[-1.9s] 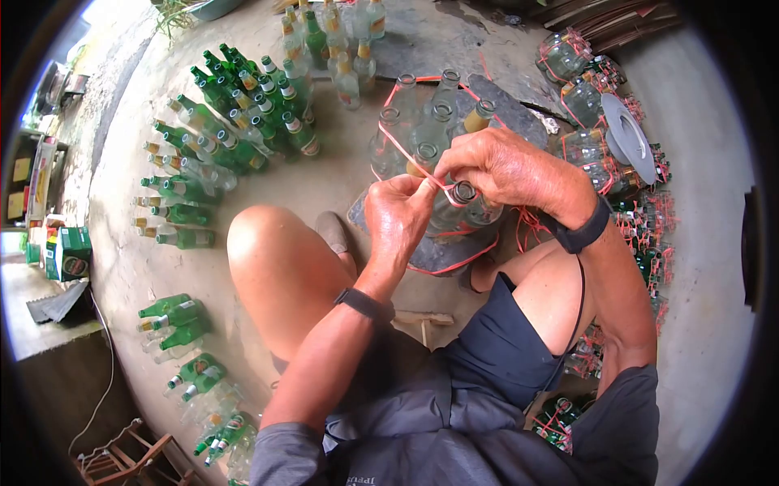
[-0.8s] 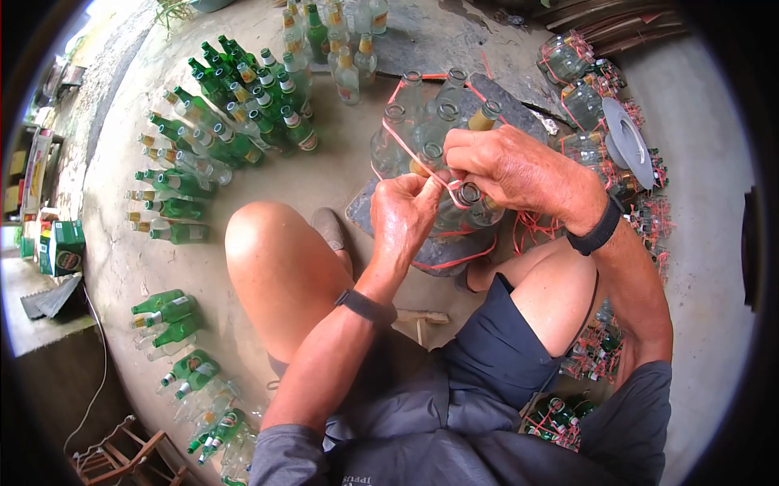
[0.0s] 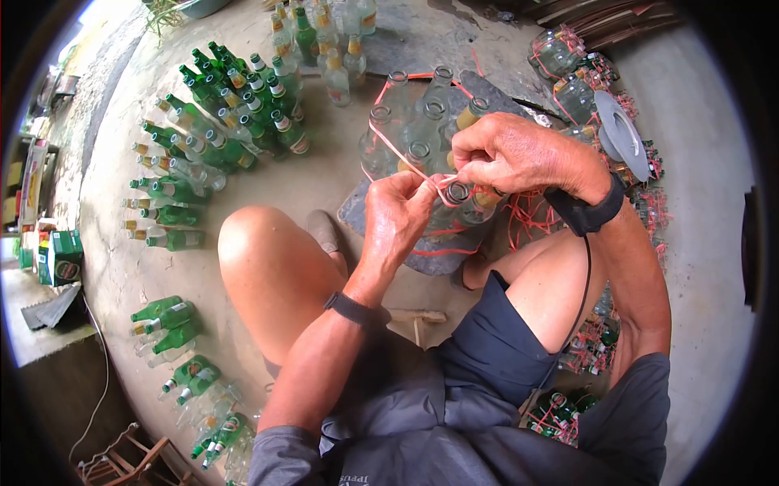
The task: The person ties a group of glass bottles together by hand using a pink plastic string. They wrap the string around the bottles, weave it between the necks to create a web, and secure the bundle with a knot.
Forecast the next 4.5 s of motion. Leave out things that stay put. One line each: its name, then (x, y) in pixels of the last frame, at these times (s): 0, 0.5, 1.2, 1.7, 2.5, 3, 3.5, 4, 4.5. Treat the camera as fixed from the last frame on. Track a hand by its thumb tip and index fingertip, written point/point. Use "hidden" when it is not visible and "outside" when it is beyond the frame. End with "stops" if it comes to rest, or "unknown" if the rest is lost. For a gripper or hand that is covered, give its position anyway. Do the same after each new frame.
left hand: (442, 175)/(436, 194) (437, 177)/(436, 189) (440, 179)/(438, 192) (430, 184)/(432, 199) (401, 199)/(404, 211) (399, 193)/(405, 209) (424, 186)/(424, 197) (418, 181)/(419, 183) (409, 179)/(410, 179)
right hand: (471, 174)/(472, 170) (475, 177)/(475, 171) (484, 137)/(492, 134) (482, 129)/(478, 128) (474, 163)/(477, 157) (375, 255)/(375, 238) (373, 281)/(377, 278) (490, 192)/(503, 175) (488, 198)/(492, 179)

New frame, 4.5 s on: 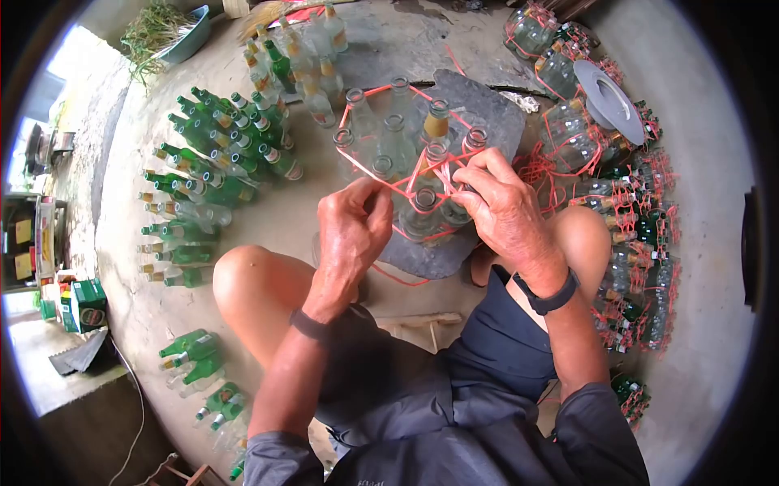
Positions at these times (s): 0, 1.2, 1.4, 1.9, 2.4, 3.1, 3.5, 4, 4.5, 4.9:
bundle of clear glass bottles: (410, 158) (404, 163) (407, 164) (409, 164) (408, 166) (403, 164) (394, 160) (396, 159) stops
left hand: (382, 194)/(384, 193) (380, 173)/(380, 162) (394, 159)/(390, 150) (394, 163)/(386, 152) (390, 156)/(380, 150) (382, 148)/(381, 146) (378, 152)/(376, 150) (377, 149)/(370, 147) stops
right hand: (462, 198)/(461, 178) (467, 193)/(463, 177) (465, 193)/(461, 174) (463, 192)/(460, 171) (463, 195)/(463, 178) (465, 196)/(463, 180) (475, 188)/(479, 166) outside (505, 474)/(501, 484) (481, 212)/(482, 172)

